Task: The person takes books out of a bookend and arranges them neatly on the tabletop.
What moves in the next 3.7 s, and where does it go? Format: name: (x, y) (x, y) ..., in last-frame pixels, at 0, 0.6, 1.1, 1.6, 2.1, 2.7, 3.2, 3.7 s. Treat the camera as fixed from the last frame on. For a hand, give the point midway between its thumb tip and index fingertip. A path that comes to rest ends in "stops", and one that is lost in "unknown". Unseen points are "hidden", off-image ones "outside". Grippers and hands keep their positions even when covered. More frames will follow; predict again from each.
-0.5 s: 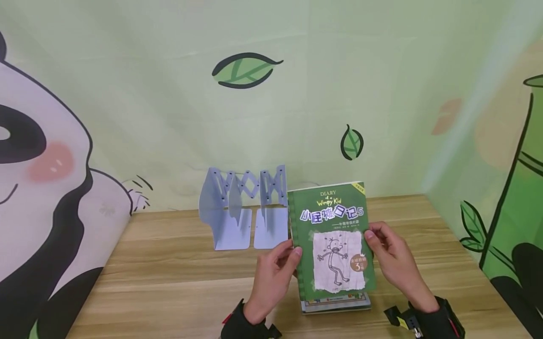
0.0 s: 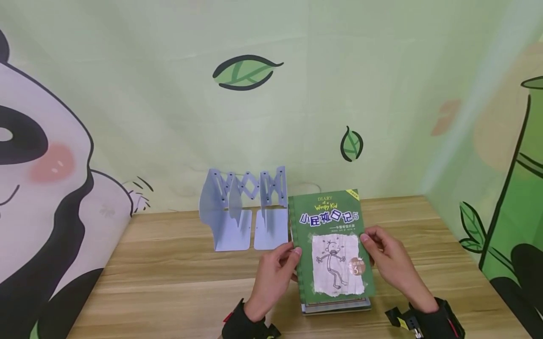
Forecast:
green Diary of a Wimpy Kid book: (331, 246) (331, 251) (331, 255) (330, 258) (330, 261) (329, 263) stops
left hand: (297, 242) (299, 247) (298, 251) (296, 253) (295, 255) stops
right hand: (350, 231) (349, 233) (346, 237) (344, 240) (342, 244) (341, 248) (341, 250) unknown

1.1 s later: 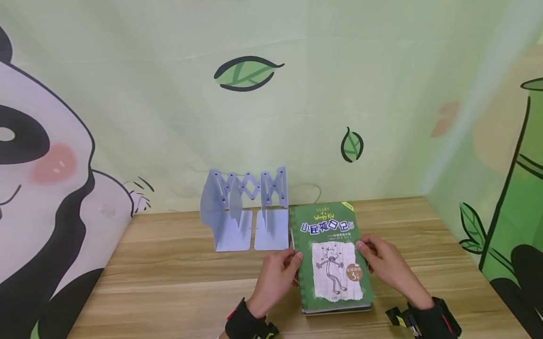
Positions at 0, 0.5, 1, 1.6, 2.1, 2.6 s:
green Diary of a Wimpy Kid book: (331, 255) (330, 258) (330, 261) (329, 264) stops
right hand: (346, 238) (344, 241) (343, 244) (341, 249) (341, 250) unknown

